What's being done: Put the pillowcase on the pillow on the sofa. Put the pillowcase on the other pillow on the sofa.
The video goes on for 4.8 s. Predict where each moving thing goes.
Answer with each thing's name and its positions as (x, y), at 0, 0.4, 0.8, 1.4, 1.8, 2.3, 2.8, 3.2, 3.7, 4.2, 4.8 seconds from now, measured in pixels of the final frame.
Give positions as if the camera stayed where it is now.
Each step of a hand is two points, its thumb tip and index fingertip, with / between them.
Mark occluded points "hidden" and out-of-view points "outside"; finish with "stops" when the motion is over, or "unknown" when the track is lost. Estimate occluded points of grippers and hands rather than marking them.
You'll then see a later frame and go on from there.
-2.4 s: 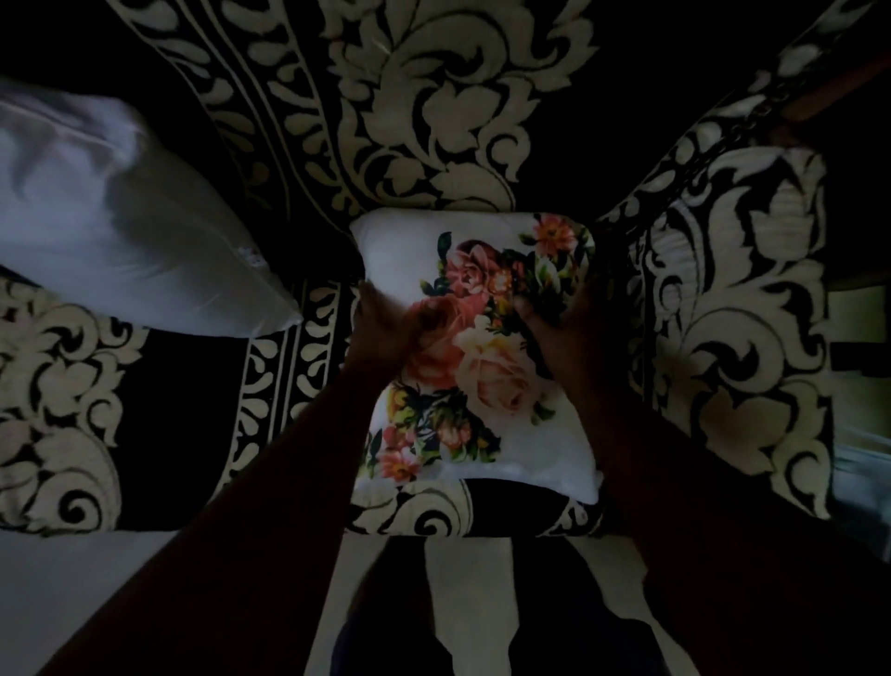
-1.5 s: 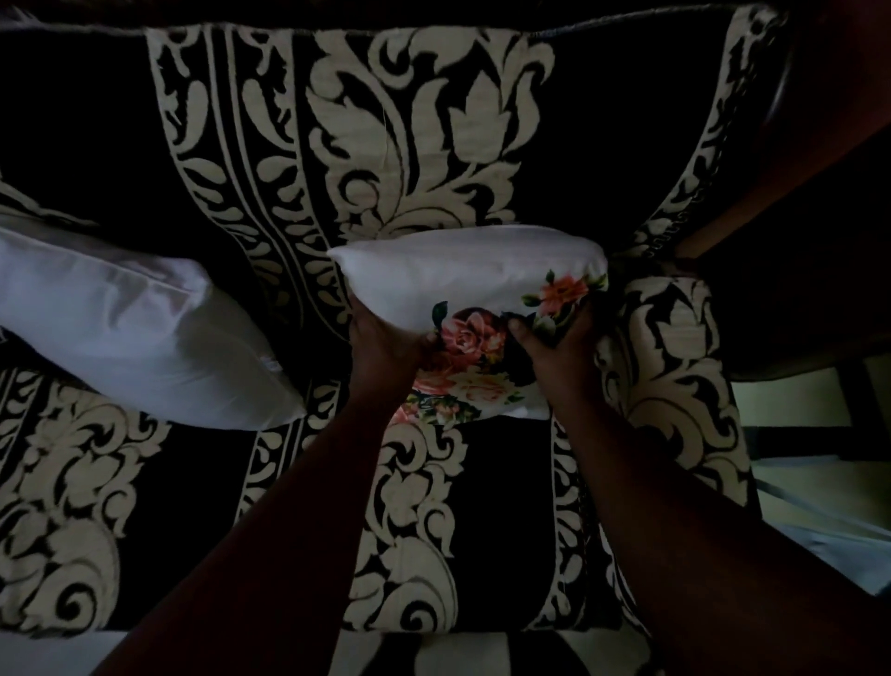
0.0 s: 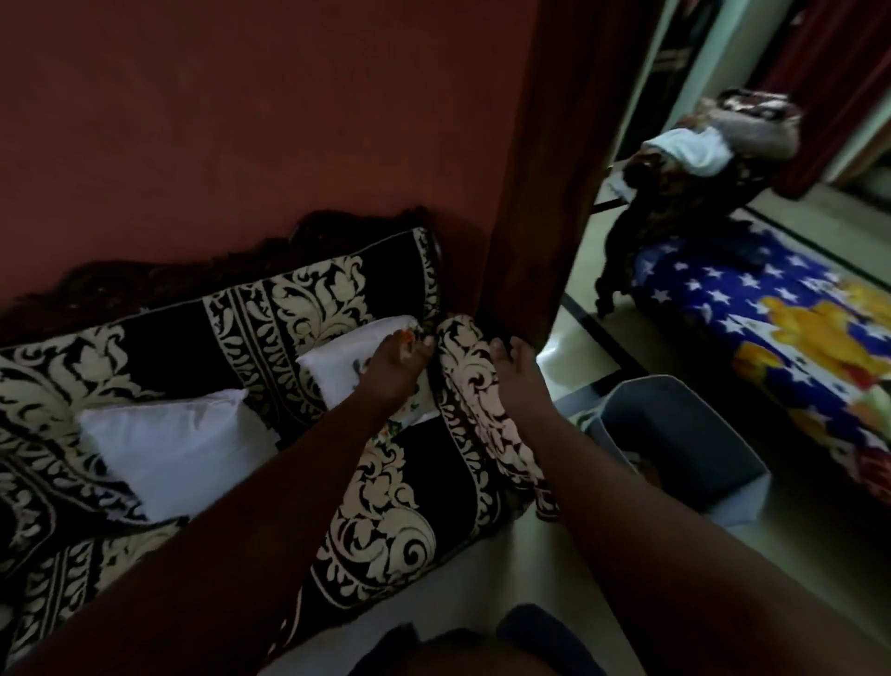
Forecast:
left hand: (436, 342)/(420, 337) (700, 370)/(618, 342) outside outside outside outside outside outside outside outside outside
right hand: (494, 341)/(511, 339) (749, 388)/(748, 383) outside outside outside outside outside outside outside outside outside

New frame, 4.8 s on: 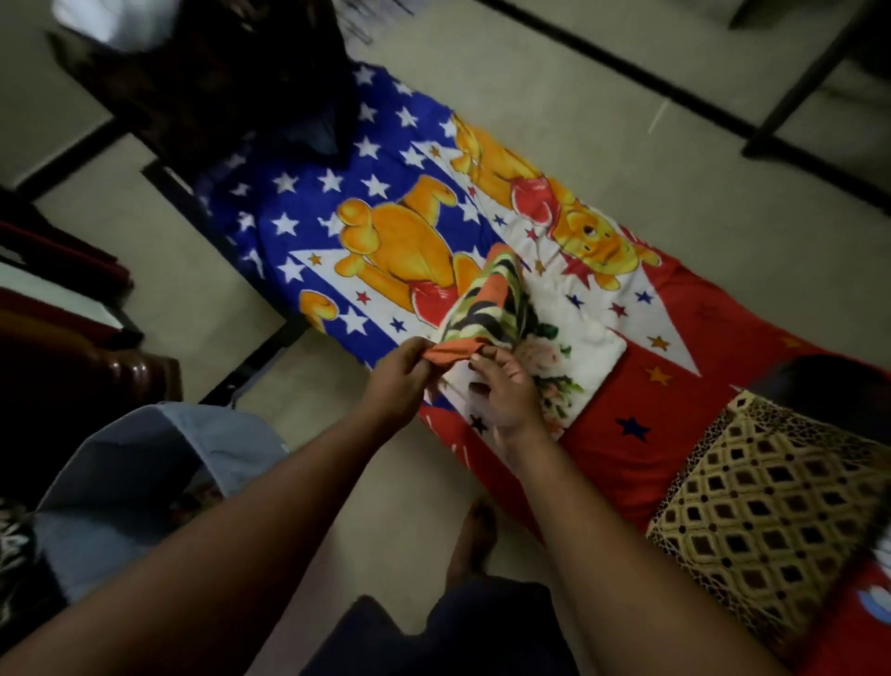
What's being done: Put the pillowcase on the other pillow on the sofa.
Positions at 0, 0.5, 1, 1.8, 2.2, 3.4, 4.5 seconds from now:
orange and green geometric pillowcase: (483, 314) (244, 586) outside outside outside outside outside
left hand: (430, 360)/(441, 358) outside/(48, 647) outside outside outside outside outside
right hand: (473, 360)/(467, 352) (215, 588)/(205, 567) outside outside outside outside outside

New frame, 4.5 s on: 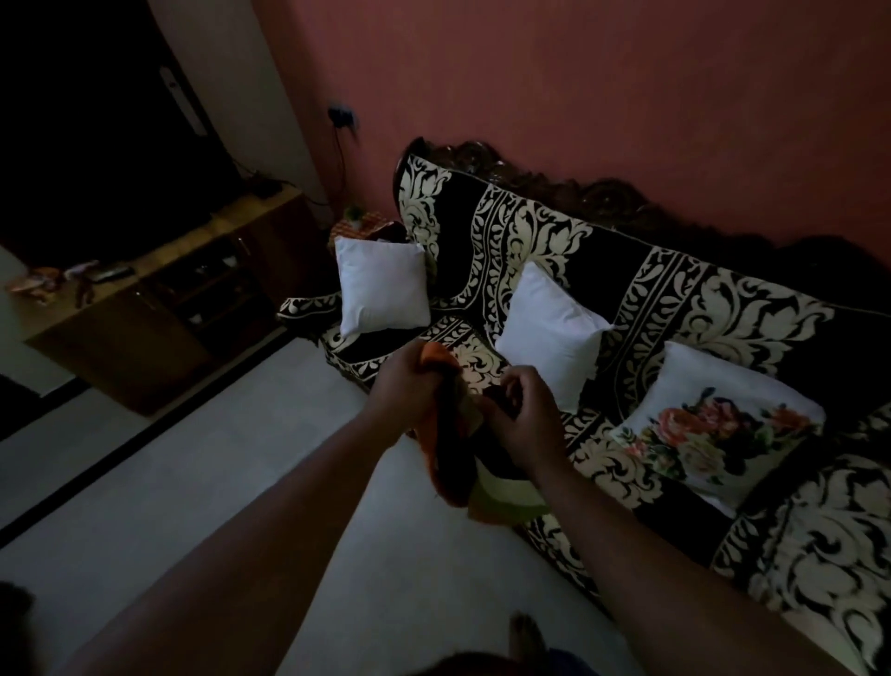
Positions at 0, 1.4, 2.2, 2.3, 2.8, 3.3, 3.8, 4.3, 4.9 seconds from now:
orange and green geometric pillowcase: (473, 446) (387, 314) (454, 273) (456, 276) (475, 276) (485, 301) (477, 302) (457, 298) (430, 282)
plain white pillow: (551, 334) (551, 334) (551, 334) (551, 334) (551, 334) (551, 334) (555, 335) (539, 350) (522, 328)
left hand: (442, 372)/(447, 357) (399, 274)/(403, 272) (408, 225)/(410, 236) (404, 230)/(404, 243) (415, 244)/(415, 256) (435, 259)/(432, 273) (439, 282)/(441, 295) (434, 283)/(442, 286) (407, 254)/(419, 260)
right hand: (475, 396)/(499, 387) (387, 255)/(394, 253) (504, 289)/(507, 282) (526, 281)/(527, 282) (544, 270)/(535, 277) (545, 303)/(553, 316) (526, 309)/(559, 289) (529, 321)/(549, 303) (509, 297)/(523, 275)

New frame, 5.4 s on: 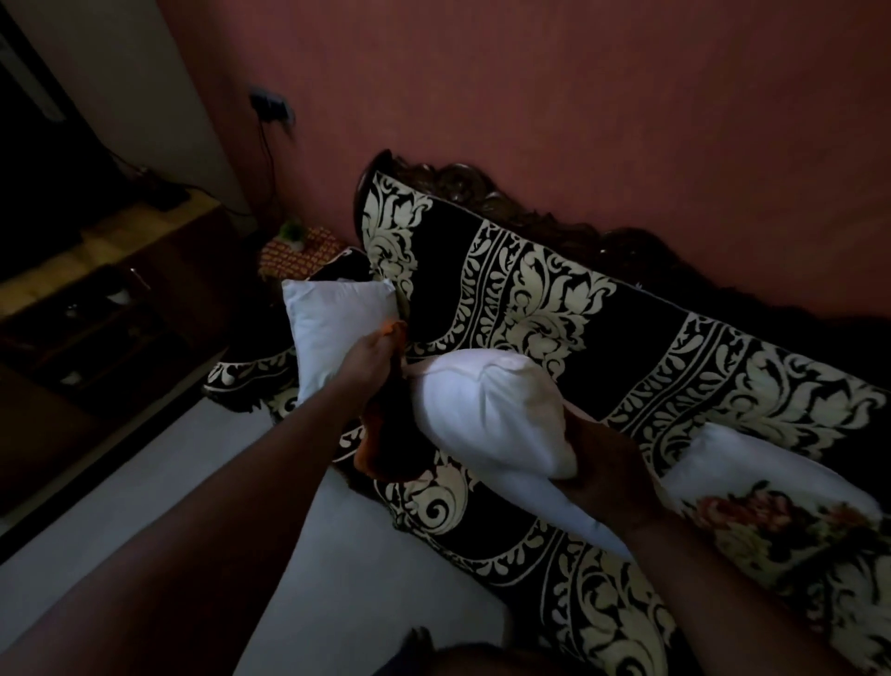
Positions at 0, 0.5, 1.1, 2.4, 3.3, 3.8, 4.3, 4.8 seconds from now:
orange and green geometric pillowcase: (390, 411) (469, 466) (583, 346) (488, 415) (531, 328) (569, 354) (500, 406) (525, 414)
plain white pillow: (508, 432) (536, 481) (535, 477) (547, 446) (567, 395) (631, 333) (544, 396) (547, 413)
left hand: (400, 324)/(411, 351) (564, 376)/(556, 385) (564, 416)/(561, 397) (563, 371)/(563, 361) (498, 419)/(468, 414) (596, 423)/(588, 442) (500, 309)/(505, 315) (544, 348)/(517, 340)
right hand: (543, 454)/(549, 403) (517, 456)/(519, 421) (612, 377)/(613, 371) (545, 427)/(571, 379) (591, 362)/(605, 345) (612, 350)/(628, 337) (556, 400)/(578, 362) (539, 385)/(559, 336)

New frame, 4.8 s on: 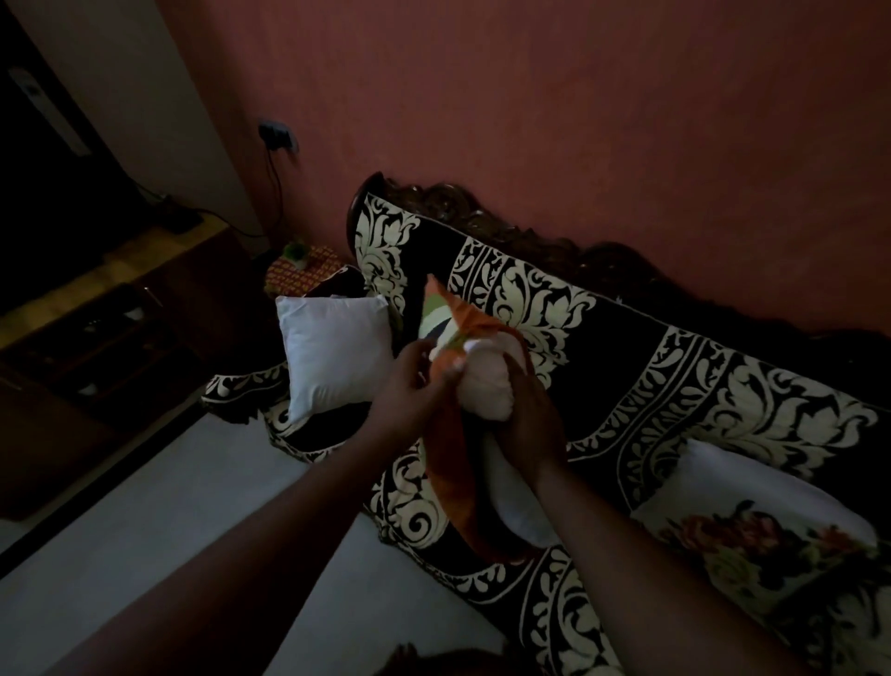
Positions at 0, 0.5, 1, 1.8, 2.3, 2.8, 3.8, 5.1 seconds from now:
orange and green geometric pillowcase: (452, 425) (459, 464) (485, 501) (522, 491) (523, 481) (524, 467) (547, 415) (553, 401)
plain white pillow: (498, 425) (495, 418) (518, 460) (545, 441) (542, 432) hidden hidden hidden
left hand: (466, 360)/(452, 353) (420, 417)/(411, 367) (445, 460)/(450, 436) (496, 426)/(491, 426) (482, 434)/(474, 437) (496, 404)/(484, 403) (527, 352)/(521, 351) (513, 323)/(513, 321)
right hand: (481, 397)/(503, 349) (488, 421)/(486, 375) (496, 454)/(490, 416) (555, 475)/(559, 487) (587, 449)/(607, 471) (586, 441)/(601, 450) (623, 402)/(628, 403) (638, 378)/(644, 380)

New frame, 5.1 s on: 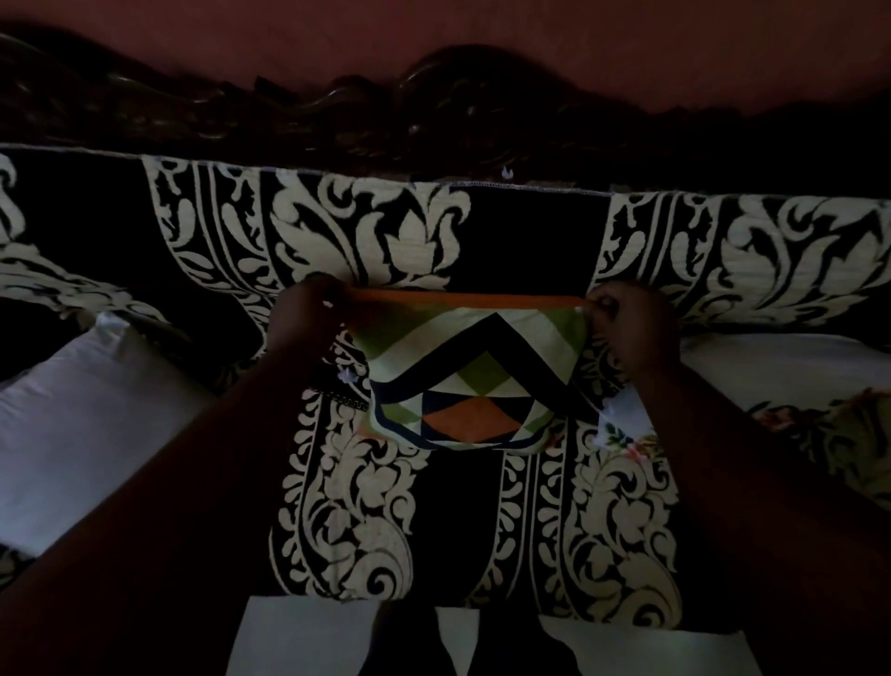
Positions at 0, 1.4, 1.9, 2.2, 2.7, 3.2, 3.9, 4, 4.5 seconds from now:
orange and green geometric pillowcase: (466, 369) (473, 413) (473, 413) (473, 413) hidden hidden hidden hidden hidden
left hand: (345, 303)/(342, 292) outside unknown
right hand: (583, 304)/(590, 300) outside unknown

